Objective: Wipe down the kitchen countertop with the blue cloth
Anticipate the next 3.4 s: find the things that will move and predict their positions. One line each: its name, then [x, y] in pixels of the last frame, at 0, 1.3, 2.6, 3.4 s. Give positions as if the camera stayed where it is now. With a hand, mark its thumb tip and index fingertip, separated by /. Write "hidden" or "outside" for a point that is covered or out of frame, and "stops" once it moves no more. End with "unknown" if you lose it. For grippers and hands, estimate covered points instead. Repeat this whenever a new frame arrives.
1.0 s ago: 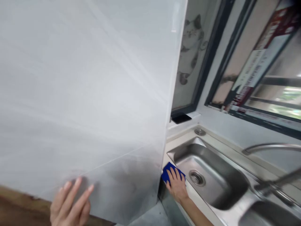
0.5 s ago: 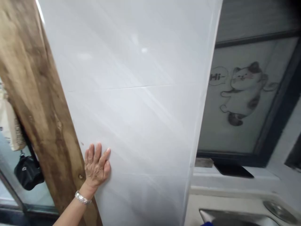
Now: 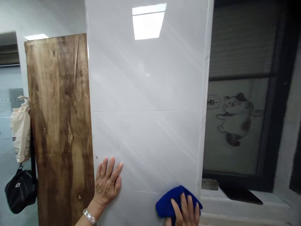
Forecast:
blue cloth: hidden [109, 77] [113, 129] outside
left hand: [120, 175]/[121, 164] [118, 183]/[120, 171] [71, 175]/[75, 158] [117, 147]/[117, 130]

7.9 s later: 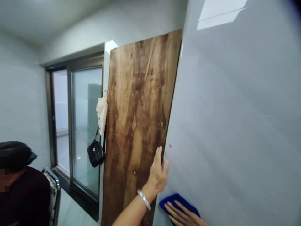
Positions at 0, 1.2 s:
blue cloth: [179, 207] [190, 198]
left hand: [167, 161]/[161, 149] [180, 148]/[172, 134]
right hand: outside/[167, 220] [178, 210]/[175, 197]

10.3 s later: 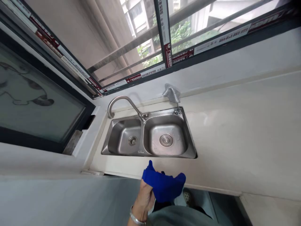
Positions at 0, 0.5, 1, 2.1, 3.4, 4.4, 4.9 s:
blue cloth: [164, 184] [148, 171] [145, 165] [167, 168] [165, 167] [111, 164] [184, 166]
left hand: [154, 179]/[152, 172] [140, 165]/[142, 161] [146, 164]/[148, 161] [157, 166]/[154, 153] [154, 177]/[153, 164] [116, 198]/[117, 189] [161, 166]/[167, 161]

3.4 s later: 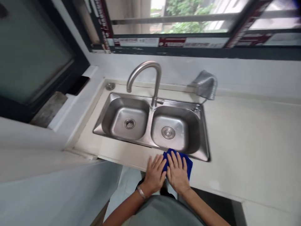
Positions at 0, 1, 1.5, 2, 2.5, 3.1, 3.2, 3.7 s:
blue cloth: [178, 164] [108, 148] [201, 168] [254, 173] [231, 128] [235, 98] [224, 98] [229, 96]
left hand: [164, 173]/[167, 160] [114, 189]/[117, 181] [180, 165]/[190, 162] [217, 124]/[206, 118] [215, 108]/[206, 105] [220, 116]/[215, 107] [217, 116]/[214, 107] [222, 118]/[216, 106]
right hand: [166, 167]/[168, 154] [104, 154]/[98, 148] [195, 171]/[192, 158] [243, 172]/[247, 158] [223, 128]/[222, 119] [226, 95]/[230, 90] [218, 95]/[221, 89] [225, 96]/[223, 89]

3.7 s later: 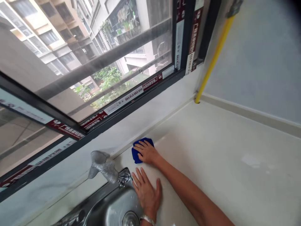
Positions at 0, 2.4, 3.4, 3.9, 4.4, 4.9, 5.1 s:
blue cloth: [142, 151] outside outside outside outside outside outside
right hand: [138, 154]/[134, 147] outside outside outside outside outside outside/[282, 221]

